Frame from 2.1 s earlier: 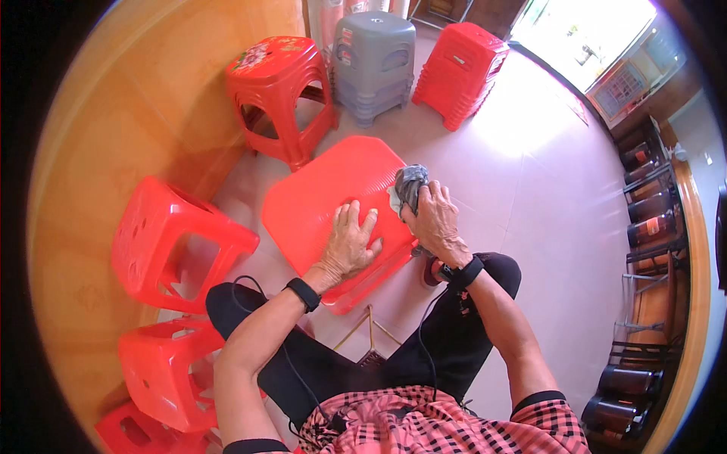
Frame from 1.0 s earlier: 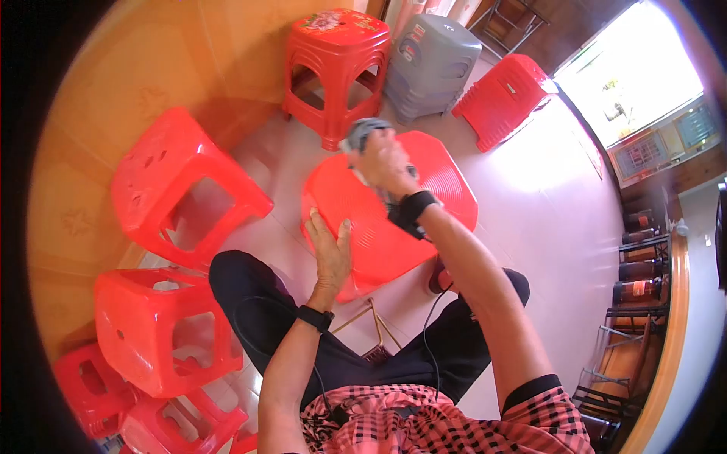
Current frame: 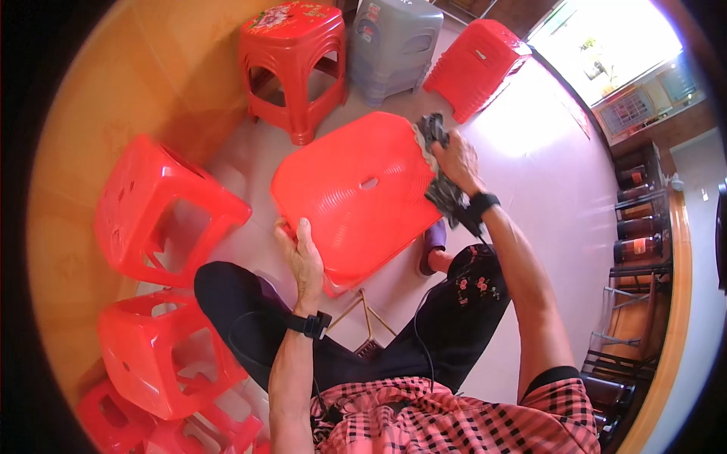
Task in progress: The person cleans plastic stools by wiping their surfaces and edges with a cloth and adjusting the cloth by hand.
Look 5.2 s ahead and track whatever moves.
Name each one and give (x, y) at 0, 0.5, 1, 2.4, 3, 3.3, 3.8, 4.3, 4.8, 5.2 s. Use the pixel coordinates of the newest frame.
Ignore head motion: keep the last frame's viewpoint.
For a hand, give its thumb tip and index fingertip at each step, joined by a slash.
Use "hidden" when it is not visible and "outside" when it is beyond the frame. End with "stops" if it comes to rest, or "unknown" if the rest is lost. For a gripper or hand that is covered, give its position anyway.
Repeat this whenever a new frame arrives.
gray striped cloth: (434, 153) (318, 243) (430, 157) (410, 177) (340, 227) (334, 210) (264, 181) (273, 223) (319, 268) (340, 295)
left hand: (300, 218)/(294, 212) (298, 228)/(291, 218) (303, 241)/(323, 232) (302, 241)/(320, 230) (350, 256)/(319, 222) (347, 242)/(344, 204) (256, 162)/(250, 138) (256, 200)/(254, 196) (308, 259)/(289, 239) (330, 273)/(330, 265)
right hand: (434, 144)/(446, 138) (333, 273)/(338, 246) (435, 143)/(450, 134) (419, 182)/(424, 164) (342, 219)/(346, 214) (363, 204)/(368, 189) (374, 193)/(377, 181) stops

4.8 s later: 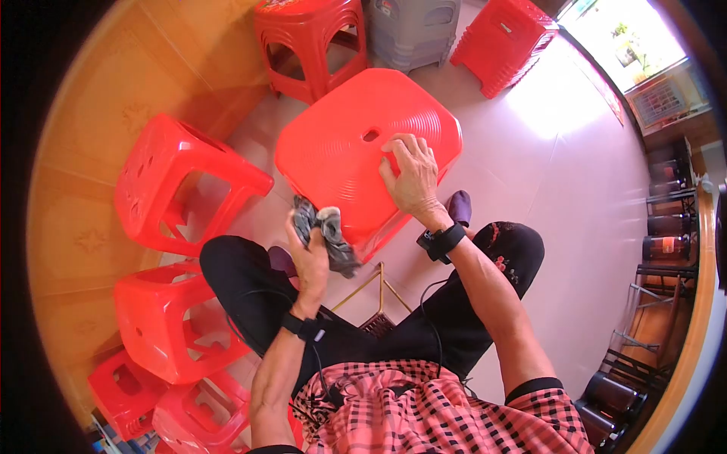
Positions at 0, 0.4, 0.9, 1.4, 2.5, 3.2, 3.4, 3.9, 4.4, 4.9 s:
gray striped cloth: (326, 235) (351, 266) (336, 236) (319, 223) (292, 188) (308, 212) (305, 209) (273, 171) (321, 143) (338, 157)
red plastic stool with ribbed seat and center hole: (366, 157) (367, 156) (367, 152) (366, 150) (363, 145) (357, 138) (360, 137) (366, 141) (373, 150) (385, 163)
left hand: (316, 225)/(298, 205) (342, 242)/(342, 235) (323, 230)/(312, 214) (305, 217)/(299, 197) (281, 169)/(273, 162) (293, 189)/(288, 189) (295, 184)/(292, 183) (267, 147)/(269, 134) (331, 144)/(335, 120) (345, 166)/(347, 138)
right hand: (386, 159)/(389, 149) (387, 159)/(390, 149) (388, 157)/(392, 149) (388, 158)/(390, 148) (388, 155)/(390, 145) (387, 157)/(386, 144) (388, 155)/(388, 143) (386, 151)/(389, 142) (389, 155)/(394, 143) (401, 156)/(407, 147)

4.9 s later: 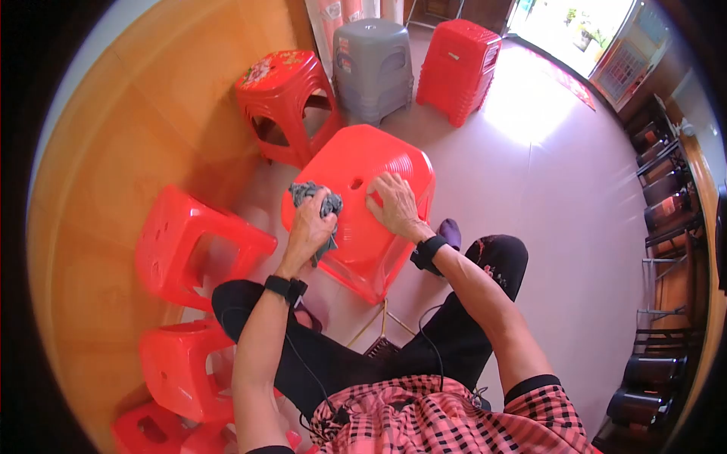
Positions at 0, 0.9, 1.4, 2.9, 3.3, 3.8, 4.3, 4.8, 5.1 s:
gray striped cloth: (320, 207) (340, 124) (304, 161) (342, 212) (339, 208) (355, 245) (380, 176) (327, 153) (296, 187)
red plastic stool with ribbed seat and center hole: (359, 204) (348, 186) (348, 190) (355, 190) (358, 189) (352, 193) (352, 193) (347, 194) (352, 190)
left hand: (327, 213)/(325, 190) (340, 127)/(352, 108) (300, 165)/(313, 145) (322, 227)/(338, 202) (330, 237)/(344, 213) (348, 250)/(355, 223) (346, 193)/(333, 165) (352, 235)/(351, 214) (352, 233)/(350, 213)
right hand: (371, 196)/(374, 187) (370, 193)/(373, 189) (370, 192)/(373, 189) (373, 188)/(378, 185) (380, 182)/(384, 181) (379, 180)/(382, 181) (376, 145)/(376, 138) (326, 180)/(317, 156) (299, 197)/(282, 187)

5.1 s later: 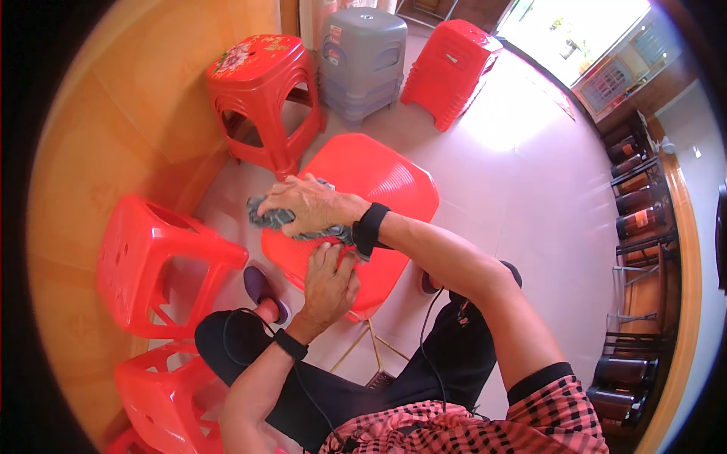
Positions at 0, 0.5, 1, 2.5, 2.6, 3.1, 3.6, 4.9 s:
gray striped cloth: (284, 216) (377, 183) (422, 221) (411, 240) (399, 260) (384, 326) (421, 250) (402, 249)
red plastic stool with ribbed seat and center hole: (352, 220) (351, 222) (356, 227) (369, 224) (371, 225) (374, 229) (374, 224) (364, 214)
right hand: (288, 229)/(266, 216) (371, 144)/(384, 130) (424, 202)/(444, 187) (432, 215)/(437, 215) (414, 239)/(419, 237) (383, 310)/(397, 293) (438, 217)/(435, 215) (409, 227)/(409, 233)

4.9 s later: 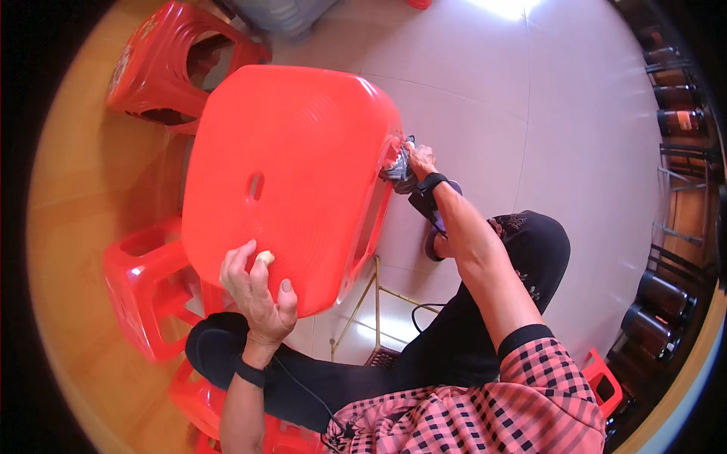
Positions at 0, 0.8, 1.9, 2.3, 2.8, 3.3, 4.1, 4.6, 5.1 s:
gray striped cloth: (401, 168) (400, 235) (338, 359) (312, 310) (212, 304) (188, 261) (206, 247) (204, 293) (201, 283)
red plastic stool with ribbed seat and center hole: (284, 188) (244, 233) (260, 212) (260, 212) (260, 212) (259, 217) (257, 214) (257, 210) (259, 208)
left hand: (285, 278)/(267, 253) (282, 259)/(257, 242) (288, 339)/(258, 304) (369, 354)/(298, 330) (201, 314)/(174, 294) (182, 281)/(159, 264) (180, 226)/(183, 216) (184, 280)/(181, 265) (181, 267)/(183, 256)
right hand: (403, 140)/(407, 146) (379, 217)/(385, 230) (310, 331)/(291, 314) (334, 282)/(307, 247) (295, 276)/(277, 243) (289, 276)/(287, 263) (294, 264)/(290, 262) stops

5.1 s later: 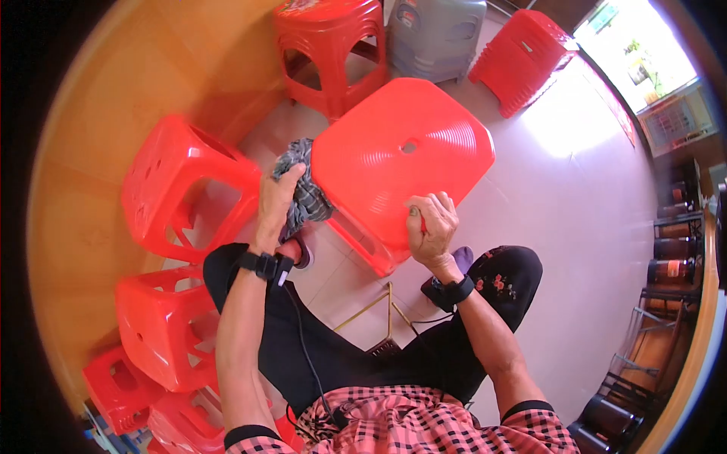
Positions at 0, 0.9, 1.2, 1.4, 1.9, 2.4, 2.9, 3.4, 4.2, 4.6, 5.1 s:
gray striped cloth: (302, 187) (398, 250) (402, 261) (401, 264) (356, 163) (415, 98) (328, 180) (334, 214) (334, 194) (348, 175) (338, 193)
red plastic stool with ribbed seat and center hole: (400, 166) (399, 163) (402, 168) (415, 175) (435, 178) (434, 171) (425, 177) (426, 177) (431, 173) stops
left hand: (302, 164)/(302, 160) (406, 293)/(408, 257) (401, 300)/(407, 264) (388, 299)/(395, 257) (361, 170)/(364, 146) (431, 90)/(426, 82) (337, 160)/(333, 151) (329, 189)/(326, 188) (334, 181)/(326, 169) (351, 163)/(341, 151) (344, 184)/(335, 179)
right hand: (413, 205)/(412, 203) (420, 204)/(417, 203) (426, 215)/(425, 213) (447, 217)/(446, 216) (456, 219)/(454, 222) (449, 219)/(451, 220) (452, 217)/(452, 218) (455, 212)/(454, 214) stops

